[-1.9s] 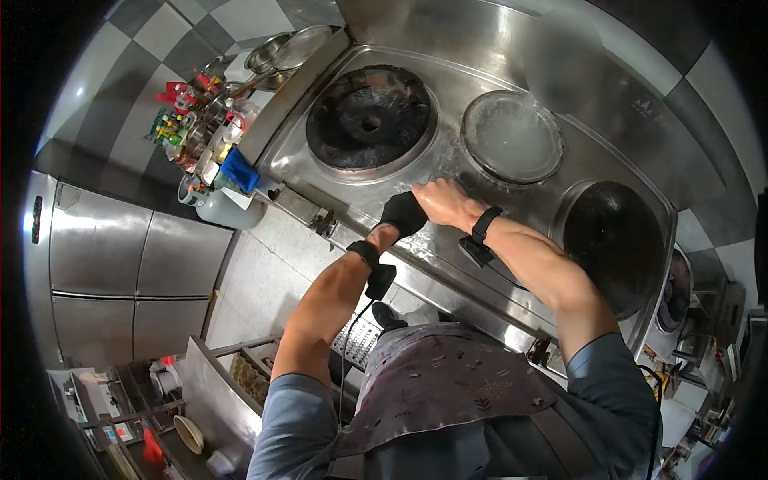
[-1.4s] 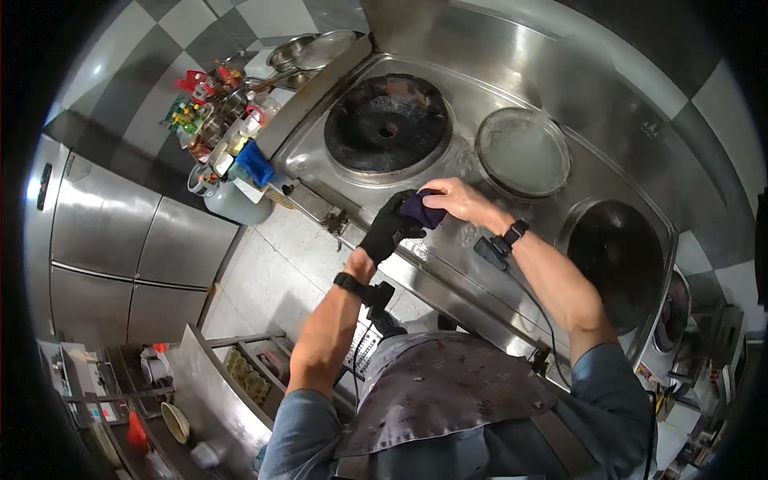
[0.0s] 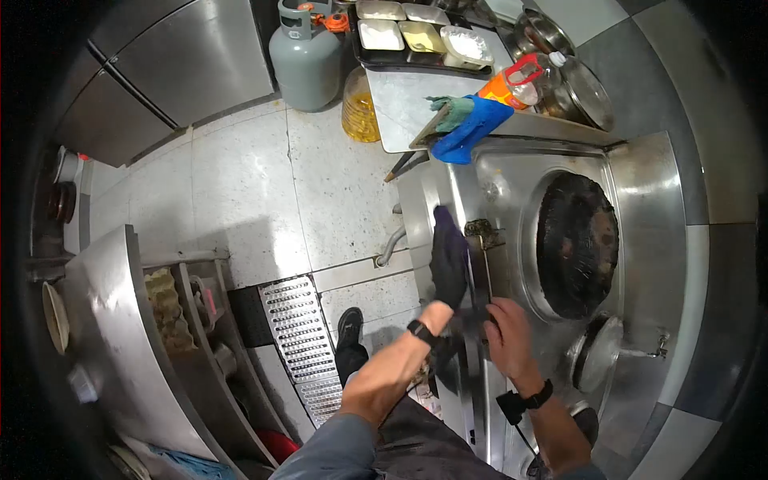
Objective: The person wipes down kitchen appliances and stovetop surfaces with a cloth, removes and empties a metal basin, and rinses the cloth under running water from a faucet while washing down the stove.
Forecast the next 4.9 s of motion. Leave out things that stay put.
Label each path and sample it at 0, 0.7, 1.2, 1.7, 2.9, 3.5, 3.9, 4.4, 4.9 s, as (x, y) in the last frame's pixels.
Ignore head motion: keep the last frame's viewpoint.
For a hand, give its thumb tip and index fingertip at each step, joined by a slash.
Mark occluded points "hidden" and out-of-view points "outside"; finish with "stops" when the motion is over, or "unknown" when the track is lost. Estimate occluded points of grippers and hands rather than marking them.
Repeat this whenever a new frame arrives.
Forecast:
purple cloth: (445, 224) (395, 254) (437, 317) (446, 383) hidden outside outside outside outside
left hand: (456, 235)/(446, 216) (400, 256)/(406, 249) (448, 339)/(448, 326) (458, 395)/(454, 384) outside outside outside outside outside
right hand: (490, 326)/(492, 308) (487, 317)/(487, 306) (488, 342)/(488, 326) (518, 414)/(521, 407) outside outside outside outside outside

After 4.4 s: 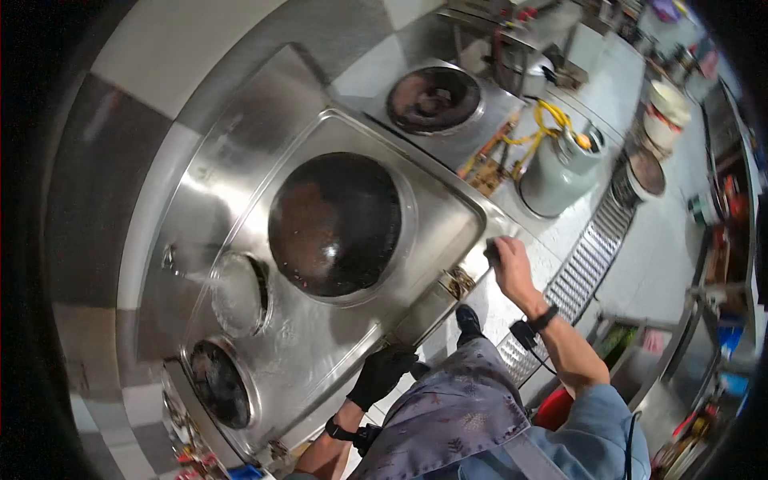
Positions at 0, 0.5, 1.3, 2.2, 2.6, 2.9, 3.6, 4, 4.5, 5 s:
purple cloth: (492, 252) (467, 279) (232, 370) (225, 312) (235, 311) (204, 313) (200, 306) (228, 306) (213, 322) (232, 316)
left hand: (408, 360)/(413, 353) (388, 358)/(391, 350) (237, 384)/(246, 376) (222, 320)/(221, 311) (232, 333)/(234, 330) (196, 313)/(198, 307) (187, 311)/(190, 308) (228, 321)/(230, 316) (227, 319)/(226, 315) (216, 318)/(222, 311)
right hand: (498, 254)/(500, 233) (480, 276)/(466, 263) (224, 362)/(223, 349) (234, 304)/(234, 303) (233, 298)/(235, 297) (194, 293)/(195, 290) (199, 288)/(201, 286) (227, 298)/(232, 290) (203, 329)/(208, 322) (229, 297)/(231, 290)

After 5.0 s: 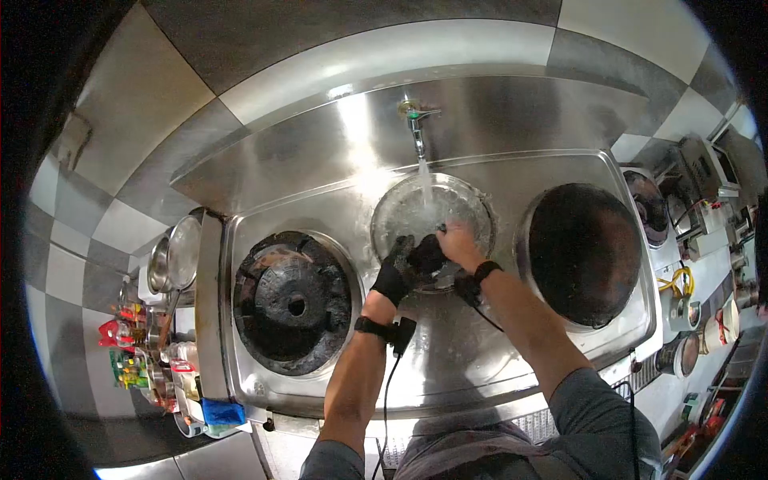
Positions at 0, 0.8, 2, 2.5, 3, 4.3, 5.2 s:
purple cloth: (426, 254) (419, 255) (426, 240) (428, 283) (439, 292) hidden (377, 353)
left hand: (410, 243)/(419, 240) (409, 251)/(406, 240) (400, 283)/(404, 267) (427, 292)/(429, 275) (434, 289)/(443, 271) (440, 311)/(434, 303) (387, 357)/(389, 350)
right hand: (436, 230)/(439, 222) (438, 247)/(437, 236) (451, 250)/(452, 245) (433, 272)/(429, 267) (437, 270)/(436, 262) (441, 306)/(444, 299) (390, 235)/(383, 226)

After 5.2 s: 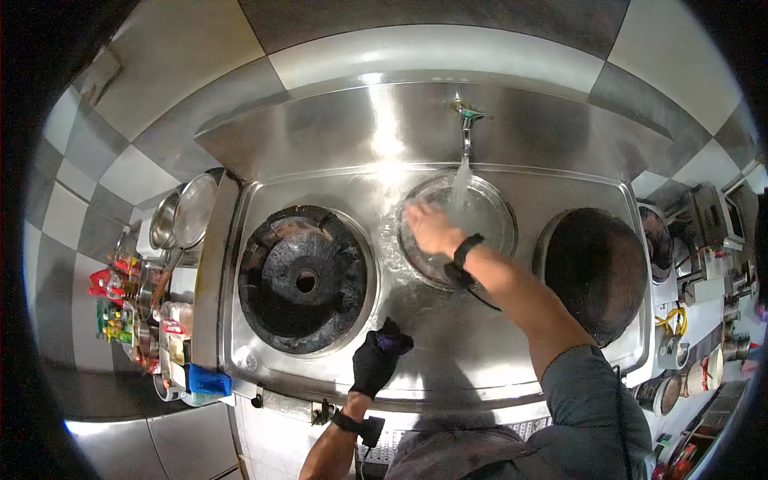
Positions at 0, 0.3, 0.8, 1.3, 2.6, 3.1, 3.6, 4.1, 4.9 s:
purple cloth: (391, 341) (411, 331) (417, 330) (401, 354) (411, 321) (444, 313) (452, 292) (452, 275) (464, 258)
round metal basin: (458, 227) (458, 227) (458, 227) (456, 231) (453, 232) (458, 229) (456, 220) (454, 204) (452, 196)
left hand: (401, 347)/(404, 340) (421, 346)/(422, 336) (421, 346)/(428, 330) (406, 366)/(408, 347) (419, 329)/(422, 325) (456, 307)/(451, 300) (459, 292)/(462, 288) (453, 251)/(455, 269) (465, 233)/(466, 231)
right hand: (420, 226)/(414, 216) (489, 241)/(489, 231) (495, 238)/(502, 225) (490, 263)/(487, 270) (500, 229)/(515, 230) (506, 245)/(506, 250) (503, 236)/(501, 234) (510, 236)/(503, 204) (509, 185)/(504, 193)

